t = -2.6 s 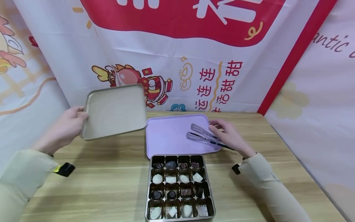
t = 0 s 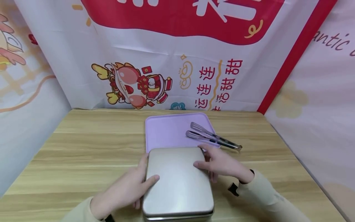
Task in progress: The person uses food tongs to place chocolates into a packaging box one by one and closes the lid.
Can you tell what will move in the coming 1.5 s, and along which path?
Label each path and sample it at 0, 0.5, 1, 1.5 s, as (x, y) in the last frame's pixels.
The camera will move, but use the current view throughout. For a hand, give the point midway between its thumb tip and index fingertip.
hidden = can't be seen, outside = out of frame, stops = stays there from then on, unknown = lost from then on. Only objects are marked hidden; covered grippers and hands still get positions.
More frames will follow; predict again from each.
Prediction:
left hand: (154, 161) (159, 174) (172, 199) (174, 203)
right hand: (192, 156) (191, 169) (180, 189) (180, 202)

